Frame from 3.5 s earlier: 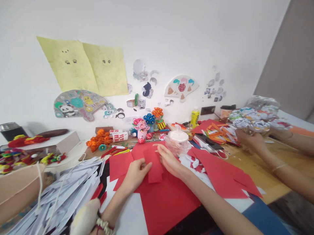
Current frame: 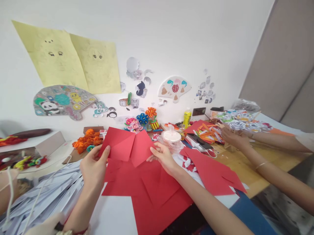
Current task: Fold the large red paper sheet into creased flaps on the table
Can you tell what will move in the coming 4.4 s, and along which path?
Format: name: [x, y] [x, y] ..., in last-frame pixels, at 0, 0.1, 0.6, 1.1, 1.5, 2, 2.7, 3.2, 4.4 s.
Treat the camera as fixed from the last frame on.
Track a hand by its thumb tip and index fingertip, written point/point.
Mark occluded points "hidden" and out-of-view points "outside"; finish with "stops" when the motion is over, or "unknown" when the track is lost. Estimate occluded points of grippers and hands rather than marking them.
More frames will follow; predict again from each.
red paper square: [118, 144] [118, 144] [136, 153] [142, 152] [143, 161] [143, 168] [142, 168] [142, 169] [143, 173]
red paper square: [142, 149] [142, 153] [149, 147] hidden hidden hidden hidden hidden hidden
left hand: [110, 147]/[108, 145] [110, 147]/[108, 144] [130, 153]/[127, 152] [136, 166]/[144, 151] [144, 160]/[142, 150] [143, 158]/[139, 163] [144, 159]/[142, 162] [144, 159]/[142, 163] [139, 155]/[138, 162]
right hand: [151, 149]/[151, 149] [150, 150]/[149, 149] [151, 149]/[146, 159] [148, 154]/[147, 160] [146, 156]/[157, 162] [146, 157]/[150, 163] [147, 156]/[150, 164] [147, 157]/[150, 165] [146, 158]/[147, 167]

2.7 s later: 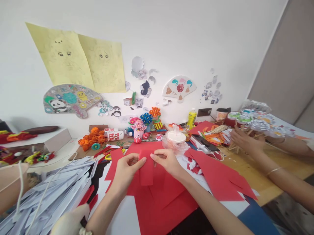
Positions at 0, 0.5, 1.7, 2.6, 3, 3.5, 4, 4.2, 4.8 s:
red paper square: [146, 168] [146, 168] [146, 172] [148, 173] stops
left hand: [148, 158]/[146, 161] [148, 158]/[145, 162] [142, 154]/[141, 161] [143, 156]/[142, 163] [143, 155]/[138, 166] [148, 158]/[141, 169] stops

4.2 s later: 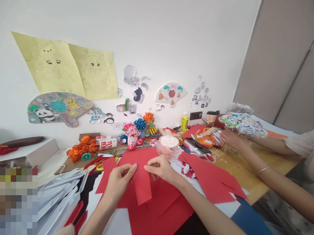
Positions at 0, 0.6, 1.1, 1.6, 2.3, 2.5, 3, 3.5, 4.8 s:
red paper square: [142, 183] [144, 182] [143, 180] [143, 178] [144, 176] [145, 174] [143, 170] [139, 166] [143, 177]
left hand: [139, 164]/[133, 180] [140, 165]/[135, 180] [140, 167]/[132, 180] [141, 169]/[132, 182] [144, 171]/[134, 185] [144, 172]/[135, 186] [141, 171]/[134, 185] [132, 166]/[130, 173] [134, 177]/[131, 184]
right hand: [144, 168]/[151, 176] [145, 165]/[152, 175] [145, 166]/[151, 174] [145, 164]/[151, 174] [147, 161]/[153, 173] [148, 160]/[154, 171] [150, 157]/[154, 168] [148, 160]/[151, 166] [145, 166]/[151, 173]

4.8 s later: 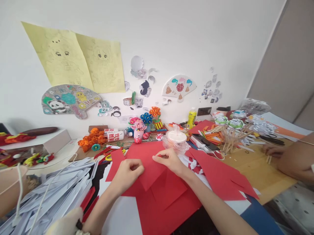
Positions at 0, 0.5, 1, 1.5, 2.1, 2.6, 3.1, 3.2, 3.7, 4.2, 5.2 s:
red paper square: [150, 170] [148, 160] [153, 177] [152, 175] [145, 166] [142, 163] [146, 160] [146, 160] [146, 164] [144, 164] [149, 161]
left hand: [141, 169]/[138, 175] [137, 157]/[137, 165] [146, 162]/[144, 171] [145, 160]/[144, 169] [135, 154]/[132, 161] [132, 150]/[132, 153] [137, 156]/[135, 152] [141, 159]/[140, 148] [137, 162]/[143, 160] [137, 151]/[130, 167] [146, 162]/[148, 158]
right hand: [152, 159]/[157, 166] [156, 152]/[157, 159] [151, 169]/[150, 173] [155, 168]/[156, 173] [157, 165]/[159, 171] [153, 154]/[152, 160] [154, 156]/[157, 162] [154, 156]/[157, 162] [157, 155]/[163, 163] [153, 162]/[152, 163] [153, 160]/[155, 162]

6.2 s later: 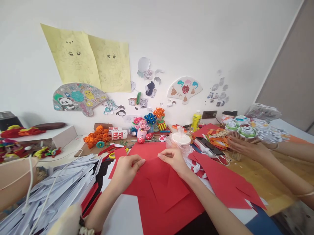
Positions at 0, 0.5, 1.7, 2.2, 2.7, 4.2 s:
red paper square: [152, 166] [150, 179] [152, 161] [158, 178] [141, 159] [139, 158]
left hand: [144, 159]/[142, 169] [151, 168]/[149, 175] [144, 157]/[143, 164] [153, 167]/[148, 177] [127, 148]/[126, 155] [123, 147]/[122, 153]
right hand: [158, 155]/[159, 158] [152, 167]/[152, 166] [158, 156]/[158, 157] [156, 171]/[156, 175] [160, 160]/[160, 164] [159, 166]/[159, 170]

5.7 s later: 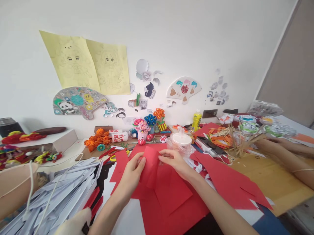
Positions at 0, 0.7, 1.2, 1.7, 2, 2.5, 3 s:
red paper square: [151, 167] [159, 185] [160, 186] [160, 185] [159, 184] [156, 180] [156, 180]
left hand: [148, 156]/[149, 156] [156, 166]/[154, 170] [156, 165]/[155, 170] [155, 163]/[155, 168] [153, 162]/[152, 165] [149, 170]/[146, 176] [148, 171]/[146, 177]
right hand: [158, 158]/[157, 157] [158, 168]/[156, 168] [157, 168]/[157, 170] [157, 166]/[158, 168] [158, 161]/[158, 164] [157, 164]/[157, 153] [158, 165]/[157, 155]

